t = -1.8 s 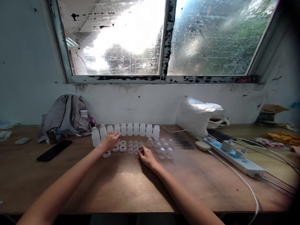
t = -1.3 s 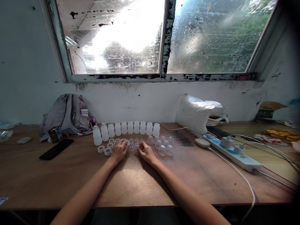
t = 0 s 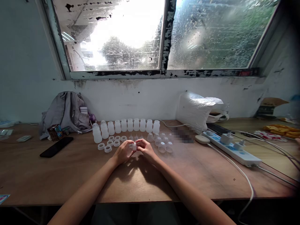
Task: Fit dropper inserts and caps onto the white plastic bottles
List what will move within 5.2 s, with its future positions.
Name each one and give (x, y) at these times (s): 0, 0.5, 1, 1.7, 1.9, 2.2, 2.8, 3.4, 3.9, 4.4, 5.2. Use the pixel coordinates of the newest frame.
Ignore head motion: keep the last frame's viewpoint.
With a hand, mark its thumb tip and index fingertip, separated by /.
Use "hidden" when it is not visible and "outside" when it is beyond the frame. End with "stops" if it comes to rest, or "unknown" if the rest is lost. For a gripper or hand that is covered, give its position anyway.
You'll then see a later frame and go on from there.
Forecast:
white plastic bottle: (111, 128) (111, 128) (111, 128) (111, 128) (111, 128) (111, 128) (111, 128) (111, 128) (111, 128) (112, 130) (131, 146)
white screw collar ring: (133, 146) (134, 149) (134, 151) (135, 153) (135, 153) (134, 151) (133, 147) (132, 146) (133, 146) (138, 144) (139, 144)
clear silicone dropper insert: (135, 146) (136, 149) (136, 151) hidden hidden hidden (134, 147) (135, 146) (137, 146) (141, 144) (143, 143)
left hand: (135, 151)/(135, 143) (138, 156)/(138, 145) (137, 156)/(138, 148) (138, 158)/(139, 152) (139, 159)/(139, 152) (139, 158)/(140, 149) (136, 152)/(134, 143) (134, 152)/(134, 142) (135, 151)/(135, 143) (113, 125)/(111, 123) (128, 136)/(129, 136)
right hand: (138, 148)/(137, 143) (136, 149)/(137, 146) (137, 151)/(138, 149) (138, 154)/(138, 152) (138, 154)/(139, 152) (138, 152)/(139, 150) (138, 147)/(135, 144) (138, 144)/(137, 144) (138, 144)/(139, 146) (142, 141)/(144, 143) (144, 140)/(145, 142)

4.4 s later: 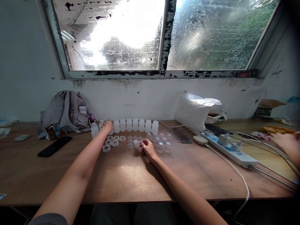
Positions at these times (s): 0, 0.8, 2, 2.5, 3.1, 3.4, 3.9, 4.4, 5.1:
white plastic bottle: (110, 129) (129, 146) (129, 146) (130, 146) (130, 147) (130, 148) (131, 148) (129, 145) (128, 144)
clear dome cap: (160, 148) (160, 148) (160, 148) (160, 148) (160, 148) (160, 148) (160, 148) (160, 148) (148, 133)
left hand: (112, 124)/(110, 122) (126, 136)/(127, 135) (129, 150)/(129, 142) (129, 150)/(130, 142) (131, 152)/(132, 143) (131, 152)/(132, 143) (136, 154)/(135, 145) (132, 150)/(131, 140) (131, 149)/(129, 138)
right hand: (141, 141)/(142, 142) (142, 140)/(143, 142) (142, 141)/(142, 140) (142, 140)/(142, 140) (143, 139)/(144, 146) (142, 139)/(145, 147) (140, 142)/(137, 140) (140, 141)/(140, 139) (152, 132)/(151, 131)

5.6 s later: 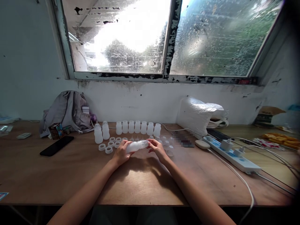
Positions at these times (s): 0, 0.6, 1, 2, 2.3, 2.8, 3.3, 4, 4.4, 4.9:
white plastic bottle: (132, 148) (133, 148) (133, 150) (136, 148) (138, 149) (135, 150) (130, 135) (114, 129) stops
white screw collar ring: (139, 145) (140, 146) (142, 149) (141, 143) (141, 143) (136, 140) (128, 127) (113, 123) stops
clear silicone dropper insert: (143, 144) (144, 146) (145, 149) (144, 139) (142, 139) (135, 136) hidden hidden hidden hidden
clear dome cap: (144, 144) (145, 146) (145, 149) (143, 140) (142, 140) (136, 137) (128, 123) (113, 120) stops
left hand: (133, 152)/(133, 142) (133, 152)/(133, 143) (133, 155)/(135, 145) (137, 154)/(138, 145) (139, 157)/(137, 147) (134, 144)/(130, 136) (130, 123)/(127, 122) (117, 121)/(113, 120) (115, 121)/(111, 120) (120, 121)/(119, 119)
right hand: (148, 142)/(147, 140) (148, 144)/(146, 143) (148, 147)/(146, 147) (148, 146)/(146, 137) (148, 147)/(145, 137) (147, 147)/(144, 144) (146, 147)/(145, 145) (145, 148)/(144, 146) stops

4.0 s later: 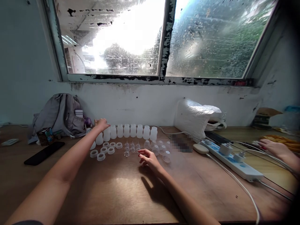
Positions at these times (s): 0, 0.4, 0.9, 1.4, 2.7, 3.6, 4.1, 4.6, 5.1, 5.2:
white screw collar ring: (111, 151) (111, 151) (111, 151) (110, 150) (128, 158) (131, 159) (133, 157) (135, 158) (133, 157) (129, 153)
clear silicone dropper insert: (127, 153) (127, 153) (127, 153) (127, 153) (131, 157) (133, 157) (133, 156) (134, 157) (133, 156) (130, 153)
left hand: (111, 125)/(107, 124) (109, 125)/(105, 124) (113, 126)/(112, 123) (117, 150)/(116, 148) (130, 161)/(131, 154) (130, 153)/(131, 154) (133, 159)/(135, 154) (132, 164)/(136, 155) (131, 159)/(133, 154) (128, 155)/(130, 151)
right hand: (139, 155)/(138, 152) (139, 156)/(138, 153) (139, 156)/(138, 153) (133, 157)/(131, 155) (133, 157)/(132, 154) (133, 159)/(131, 156) (136, 156)/(136, 155) (136, 157)/(138, 156) (134, 156)/(135, 156) (131, 156)/(132, 152)

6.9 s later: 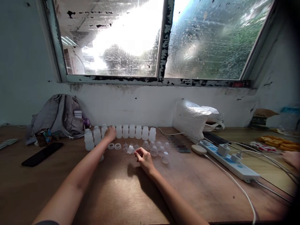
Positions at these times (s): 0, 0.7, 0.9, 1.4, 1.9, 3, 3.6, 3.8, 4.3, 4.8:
white plastic bottle: (112, 133) (126, 155) (128, 156) (125, 154) (125, 156) (124, 157) (124, 157) (125, 157) (126, 169) (133, 160)
white screw collar ring: (130, 149) (135, 147) (136, 147) (134, 150) (132, 152) (132, 154) (132, 155) (132, 156) (133, 159) (132, 156)
left hand: (115, 130)/(113, 130) (125, 149)/(127, 147) (131, 156)/(124, 144) (128, 159)/(126, 146) (128, 160)/(127, 149) (128, 162)/(128, 151) (127, 162)/(128, 151) (129, 163)/(129, 151) (131, 158)/(139, 165) (137, 165)/(136, 155)
right hand: (135, 152)/(135, 154) (140, 148)/(139, 149) (140, 147)/(140, 148) (140, 149)/(139, 148) (139, 152)/(137, 150) (137, 149)/(140, 159) (136, 151)/(139, 157) (137, 149)/(141, 159) (136, 152)/(130, 149) (133, 151)/(132, 152)

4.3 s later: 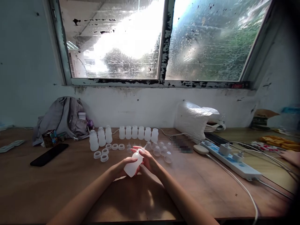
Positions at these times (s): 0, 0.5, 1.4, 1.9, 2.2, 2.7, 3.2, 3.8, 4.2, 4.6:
white plastic bottle: (132, 166) (138, 159) (129, 154) (130, 156) (129, 158) (132, 157) (129, 149) (128, 151) (128, 152) (120, 133)
white screw collar ring: (138, 157) (137, 155) (135, 151) (136, 154) (136, 156) (138, 155) (132, 142) (128, 143) (128, 142) (120, 125)
clear silicone dropper insert: (140, 153) (139, 152) (138, 150) (140, 153) (140, 155) (142, 153) (133, 138) (128, 139) (128, 138) hidden
clear dome cap: (168, 157) (168, 157) (142, 147) (139, 154) (140, 156) (142, 153) (133, 139) (128, 140) (128, 140) (120, 123)
left hand: (136, 157)/(144, 163) (142, 163)/(140, 154) (131, 159)/(130, 149) (132, 161)/(132, 150) (132, 163)/(132, 152) (133, 161)/(132, 151) (132, 155)/(128, 144) (133, 158)/(125, 143) (131, 142)/(129, 136) (123, 125)/(120, 122)
right hand: (140, 151)/(134, 148) (138, 150)/(136, 151) (146, 146)/(147, 144) (142, 154)/(142, 150) (142, 156)/(145, 154) (143, 155)/(144, 151) (144, 154)/(141, 146) (142, 154)/(141, 150) stops

